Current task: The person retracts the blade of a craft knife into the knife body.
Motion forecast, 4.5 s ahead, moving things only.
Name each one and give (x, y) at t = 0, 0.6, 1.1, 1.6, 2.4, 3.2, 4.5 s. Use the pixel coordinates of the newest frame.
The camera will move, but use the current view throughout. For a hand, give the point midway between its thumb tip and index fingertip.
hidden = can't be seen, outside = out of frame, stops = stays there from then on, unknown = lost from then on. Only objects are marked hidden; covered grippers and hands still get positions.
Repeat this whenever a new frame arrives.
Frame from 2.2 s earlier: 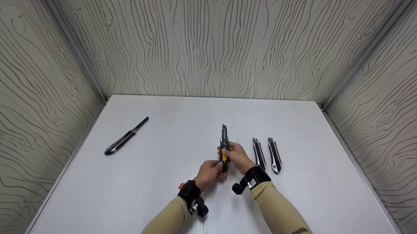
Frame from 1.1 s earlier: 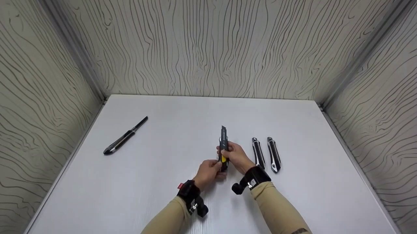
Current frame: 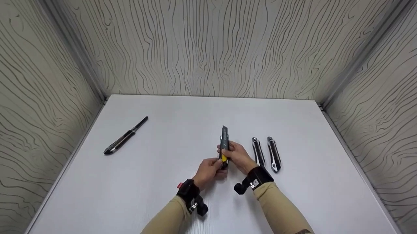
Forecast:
black craft knife with yellow slider: (224, 148) (224, 146) (224, 147) (224, 148) (226, 148) (242, 153) (242, 155)
left hand: (229, 167) (230, 170) (229, 171) (228, 172) (231, 173) (242, 176) (223, 166)
right hand: (227, 152) (227, 153) (227, 155) (226, 156) (230, 158) (246, 161) (249, 157)

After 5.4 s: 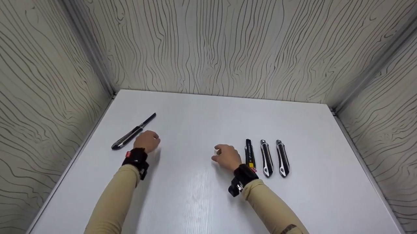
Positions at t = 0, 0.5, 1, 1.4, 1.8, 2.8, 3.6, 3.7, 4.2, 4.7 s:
silver and black craft knife: (130, 135) (132, 133) (131, 133) (133, 134) (140, 134) (183, 134) (218, 146) (220, 146) (224, 147) (228, 150)
left hand: (163, 145) (130, 142) (128, 150) (130, 152) (140, 151) (183, 150) (216, 163) (218, 164) (224, 166) (226, 169)
right hand: (218, 158) (213, 157) (215, 156) (216, 157) (218, 158) (227, 159) (228, 153) (227, 154) (227, 155) (234, 155)

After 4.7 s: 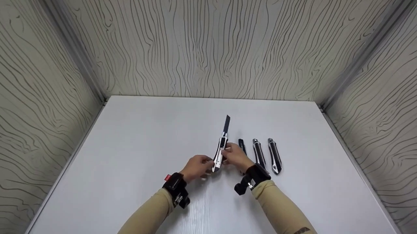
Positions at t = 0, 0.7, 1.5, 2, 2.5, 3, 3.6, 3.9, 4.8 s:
left hand: (219, 169) (225, 172) (227, 176) stops

